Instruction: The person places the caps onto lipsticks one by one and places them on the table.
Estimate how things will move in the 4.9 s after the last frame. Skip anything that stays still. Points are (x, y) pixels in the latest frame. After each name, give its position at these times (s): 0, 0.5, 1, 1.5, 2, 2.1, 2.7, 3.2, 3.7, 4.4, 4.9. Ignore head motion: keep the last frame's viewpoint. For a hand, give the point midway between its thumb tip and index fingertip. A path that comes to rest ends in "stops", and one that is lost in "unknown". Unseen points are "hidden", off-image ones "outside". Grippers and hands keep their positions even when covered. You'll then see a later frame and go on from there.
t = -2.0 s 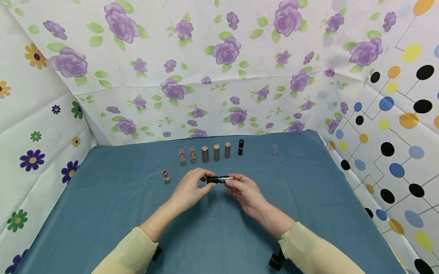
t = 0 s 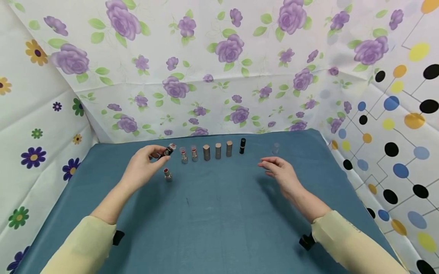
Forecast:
left hand: (167, 154) (164, 149) (169, 156) (169, 157) (157, 147) (152, 142) (170, 142) (200, 162) (225, 190) unknown
right hand: (257, 160) (268, 163) (270, 166) (270, 167) (278, 160) (281, 156) (288, 145) (282, 142) (274, 146) stops

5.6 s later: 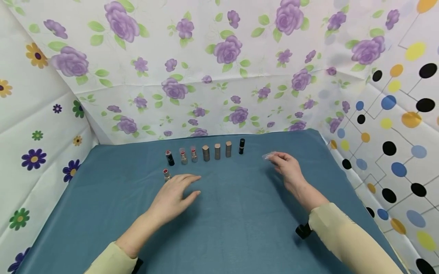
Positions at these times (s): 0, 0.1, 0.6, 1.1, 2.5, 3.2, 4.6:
silver lipstick with red tip: (167, 174) (167, 174) (167, 174) (167, 175) (170, 174) (195, 176) (218, 179)
clear plastic lipstick cap: (268, 156) (266, 159) (260, 168) (258, 169) (256, 170) (250, 171) (227, 178)
left hand: (199, 184) (194, 181) (160, 172) (166, 174) (173, 175) (193, 177) (216, 175)
right hand: (266, 154) (264, 156) (259, 165) (258, 166) (256, 165) (250, 167) (227, 176)

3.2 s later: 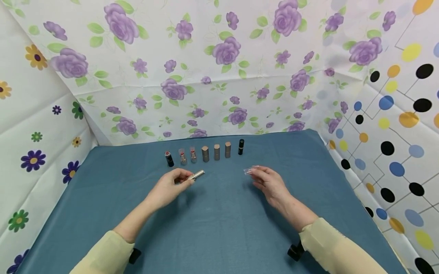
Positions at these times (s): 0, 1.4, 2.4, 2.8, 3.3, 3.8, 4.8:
silver lipstick with red tip: (195, 177) (217, 179) (216, 184) (210, 184) (174, 173) (155, 163) (158, 160)
clear plastic lipstick cap: (250, 171) (226, 179) (223, 181) (216, 181) (175, 169) (155, 158) (156, 156)
left hand: (192, 178) (215, 176) (216, 182) (210, 182) (175, 174) (156, 164) (158, 161)
right hand: (249, 167) (227, 176) (222, 178) (225, 175) (259, 164) (276, 162) (277, 163)

